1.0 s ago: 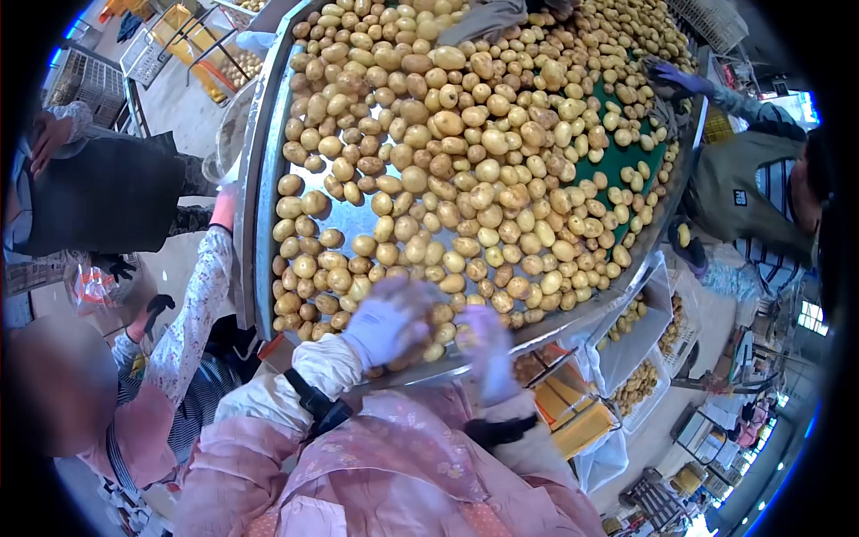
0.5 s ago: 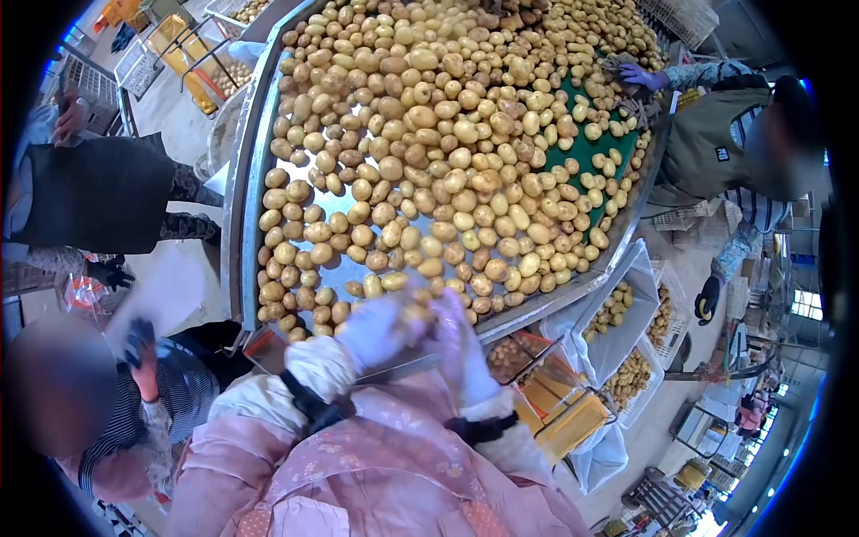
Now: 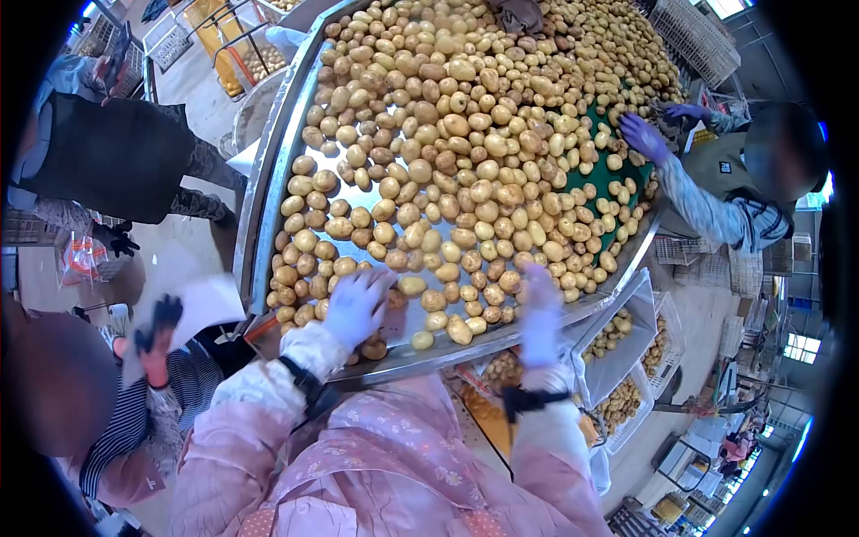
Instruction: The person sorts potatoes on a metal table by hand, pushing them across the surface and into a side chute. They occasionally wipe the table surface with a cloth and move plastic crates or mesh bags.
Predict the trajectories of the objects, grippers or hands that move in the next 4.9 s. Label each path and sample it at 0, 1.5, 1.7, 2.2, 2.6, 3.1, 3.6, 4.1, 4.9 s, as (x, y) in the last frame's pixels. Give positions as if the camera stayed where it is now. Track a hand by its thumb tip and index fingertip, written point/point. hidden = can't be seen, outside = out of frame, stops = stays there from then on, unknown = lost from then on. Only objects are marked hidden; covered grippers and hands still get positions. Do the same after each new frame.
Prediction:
handful of yellow potatoes: (424, 242) (439, 272) (518, 375) hidden hidden hidden hidden hidden hidden
bunch of large potatoes: (306, 275) (306, 275) (306, 275) (306, 275) (320, 245) (343, 234) (362, 288) (359, 323) (325, 330)
left hand: (383, 298)/(389, 275) (427, 274)/(428, 260) (514, 387)/(525, 355) (405, 358)/(415, 342) (327, 287)/(327, 273) (333, 214)/(336, 200) (371, 280)/(365, 266) (358, 337)/(364, 317) (301, 436)/(298, 424)
right hand: (526, 279)/(533, 262) (455, 259)/(439, 255) (537, 350)/(512, 345) (462, 292)/(484, 266) (447, 211)/(445, 183) (371, 238)/(362, 224) (448, 288)/(446, 273) (612, 395)/(615, 392) (357, 300)/(373, 259)

